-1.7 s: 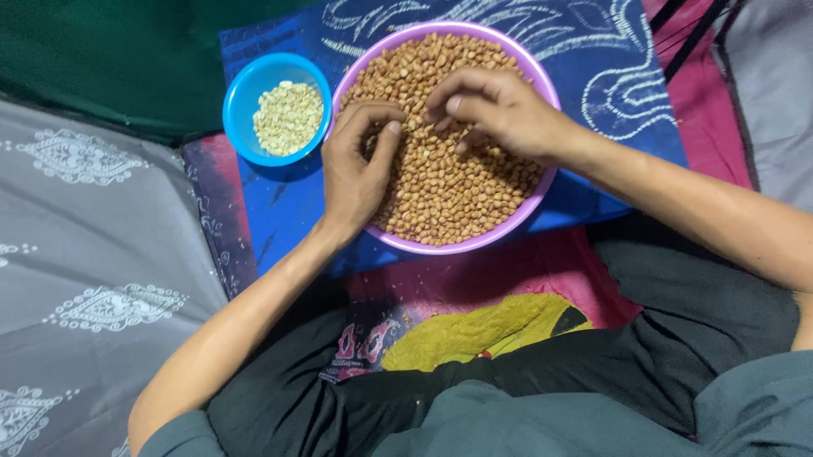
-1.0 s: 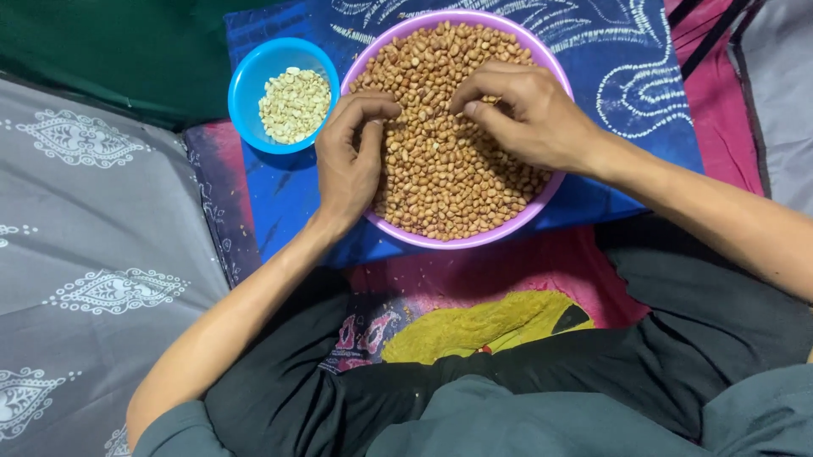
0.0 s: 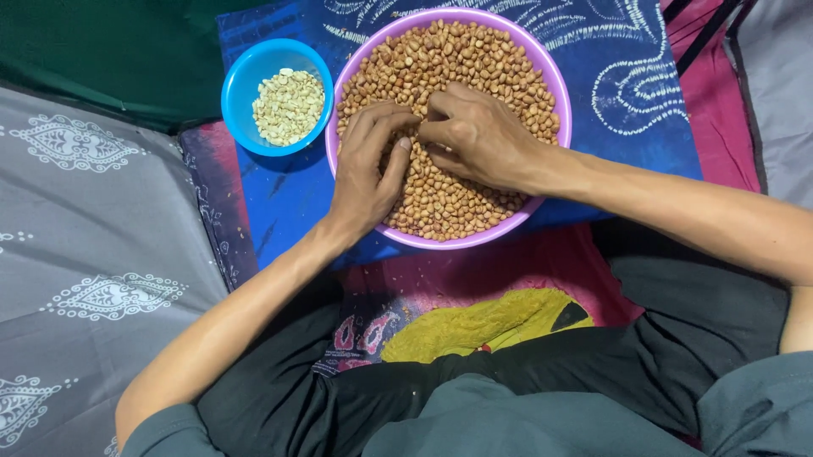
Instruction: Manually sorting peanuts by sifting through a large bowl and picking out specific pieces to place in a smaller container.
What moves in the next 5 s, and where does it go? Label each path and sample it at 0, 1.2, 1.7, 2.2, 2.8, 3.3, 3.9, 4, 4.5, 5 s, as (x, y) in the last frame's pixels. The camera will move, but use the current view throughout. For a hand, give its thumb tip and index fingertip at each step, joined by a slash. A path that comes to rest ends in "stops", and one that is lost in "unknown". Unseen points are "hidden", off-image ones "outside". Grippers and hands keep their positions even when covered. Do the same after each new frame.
left hand: (406, 146)/(416, 123) (424, 150)/(428, 135) (268, 72)/(267, 61) (286, 117)/(283, 86) (329, 111)/(333, 94) (350, 130)/(355, 120) (368, 112)/(348, 102) (362, 112)/(351, 105) (325, 108)/(326, 91) (263, 95)/(264, 83)
right hand: (435, 146)/(437, 140) (442, 138)/(454, 136) (463, 101)/(468, 102) (468, 91)/(470, 87) (470, 98)/(470, 90) (474, 102)/(475, 93) (475, 102)/(482, 98) (477, 100)/(480, 95) (473, 105)/(475, 102) (474, 107)/(478, 103)

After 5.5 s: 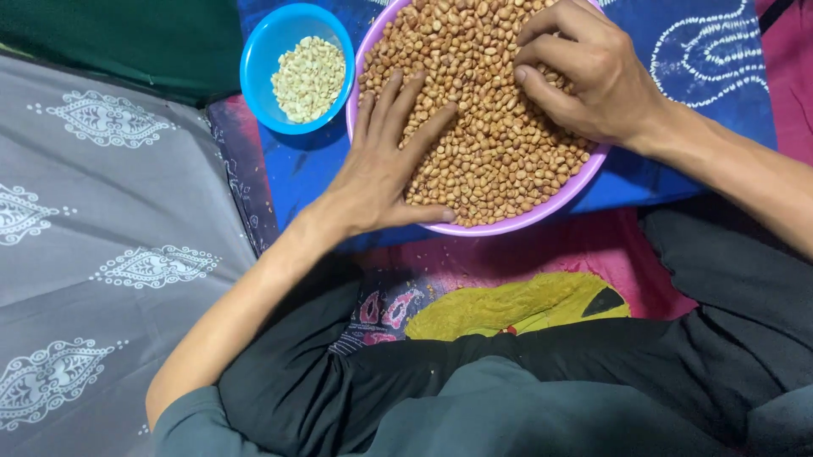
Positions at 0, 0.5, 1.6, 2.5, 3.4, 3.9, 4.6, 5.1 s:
left hand: (457, 215)/(454, 109) (470, 141)/(478, 85) (443, 139)/(459, 76) (467, 136)/(465, 116) (459, 142)/(465, 129) (338, 58)/(333, 53) (332, 72)/(334, 43) (444, 135)/(446, 124)
right hand: (521, 70)/(526, 68) (475, 191)/(473, 174) (479, 153)/(477, 137) (477, 130)/(474, 124) (471, 134)/(480, 119) (468, 172)/(432, 160) (461, 198)/(437, 161) (483, 145)/(479, 136)

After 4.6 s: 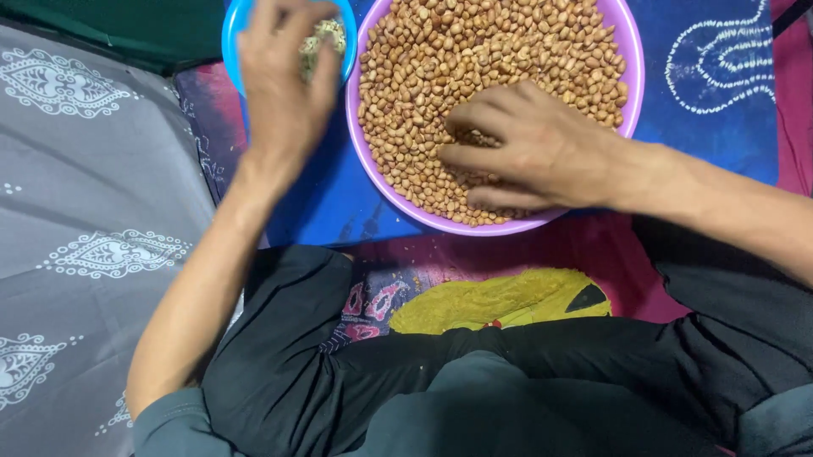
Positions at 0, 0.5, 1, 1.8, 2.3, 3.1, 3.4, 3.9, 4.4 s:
brown peanuts: (490, 96) (490, 96) (490, 96) (490, 96) (490, 96) (487, 96) (481, 100) (479, 109) (488, 98)
left hand: (333, 45)/(336, 12) (453, 122)/(457, 110) (465, 116)/(459, 112) (296, 49)/(296, 18) (416, 100)/(396, 23) (465, 126)/(449, 37) (456, 118)/(435, 38) (445, 113)/(430, 30) (453, 107)/(450, 49)
right hand: (469, 192)/(445, 151) (494, 135)/(491, 124) (493, 131)/(491, 119) (512, 108)/(512, 115) (537, 36)/(541, 38) (513, 43)/(473, 56) (501, 53)/(441, 34) (555, 69)/(539, 65) (518, 26)/(481, 49)

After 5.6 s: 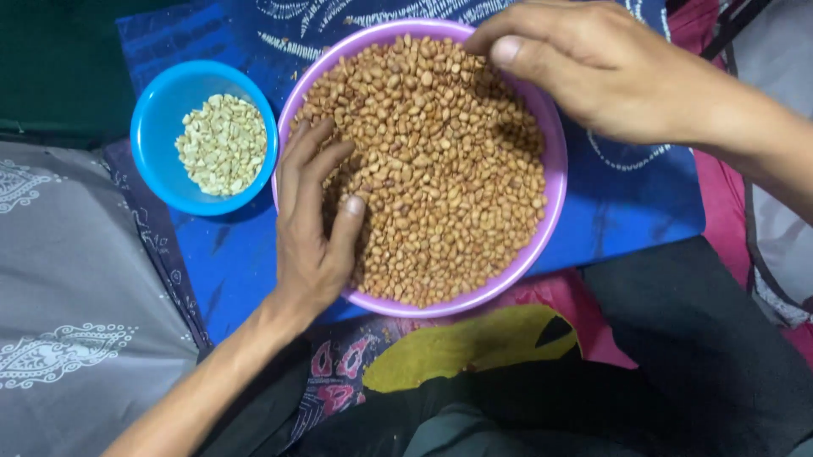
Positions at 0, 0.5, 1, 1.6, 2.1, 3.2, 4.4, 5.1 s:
brown peanuts: (426, 168) (428, 164) (429, 162) (418, 155) (433, 163) (431, 169) (432, 150) (433, 171)
left hand: (358, 197)/(350, 147) (361, 195)/(352, 139) (340, 196)/(342, 130) (390, 191)/(359, 110) (330, 179)/(344, 108) (332, 181)/(355, 117) (333, 180)/(340, 121) (379, 200)/(377, 169)
right hand: (511, 49)/(480, 49) (430, 70)/(411, 100) (415, 20)/(387, 79) (429, 72)/(410, 128) (429, 79)/(433, 138) (402, 97)/(342, 145) (380, 44)/(376, 106) (433, 106)/(426, 76)

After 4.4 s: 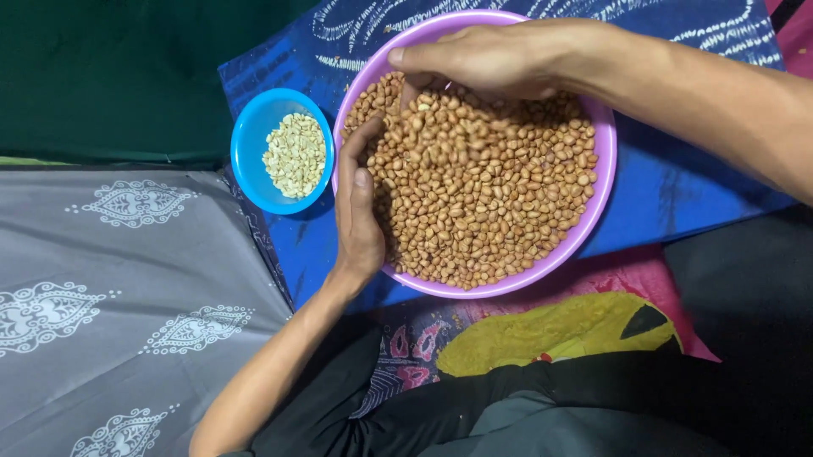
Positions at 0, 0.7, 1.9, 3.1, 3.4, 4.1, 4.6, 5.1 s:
brown peanuts: (464, 146) (469, 168) stops
pale split peanut piece: hidden hidden (420, 196) (420, 196) (444, 167) (285, 156) hidden hidden
left hand: (362, 175)/(375, 124) (405, 192)/(407, 165) (411, 200)/(413, 185) (410, 188)/(416, 183) (416, 196)/(420, 185) (415, 196)/(412, 176) (417, 196)/(414, 178) (436, 208)/(427, 177)
right hand: (404, 54)/(408, 109) (454, 104)/(448, 77) (464, 173)/(447, 170) (446, 189)/(443, 189) (458, 162)/(471, 159) (304, 151)/(301, 138) (312, 132)/(314, 128) (447, 208)/(427, 168)

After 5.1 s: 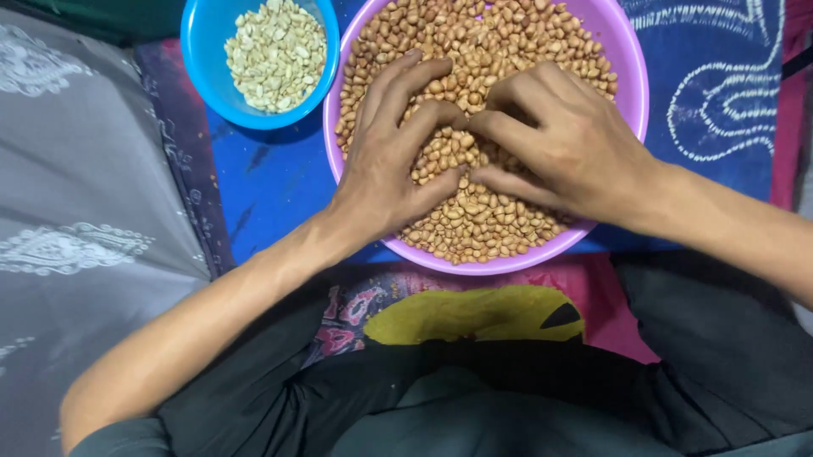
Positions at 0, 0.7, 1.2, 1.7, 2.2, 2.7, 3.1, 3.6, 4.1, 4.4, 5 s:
pale split peanut piece: hidden hidden (473, 119) (470, 123) (475, 122) (442, 74) (402, 17) hidden hidden hidden hidden
left hand: (457, 165)/(457, 128) (436, 115)/(440, 89) (463, 136)/(462, 112) (467, 132)/(464, 119) (474, 129)/(472, 112) (475, 127)/(480, 111) (407, 30)/(397, 11) (386, 137)/(378, 62) (510, 171)/(468, 59) (475, 168)/(474, 102) (344, 126)/(343, 74)
right hand: (473, 167)/(464, 116) (519, 85)/(509, 80) (498, 127)/(489, 120) (500, 130)/(486, 123) (504, 133)/(485, 119) (506, 135)/(492, 130) (510, 129)/(492, 114) (531, 96)/(520, 93) (552, 32)/(536, 21) (423, 29)/(405, 18) (393, 92)/(387, 84)

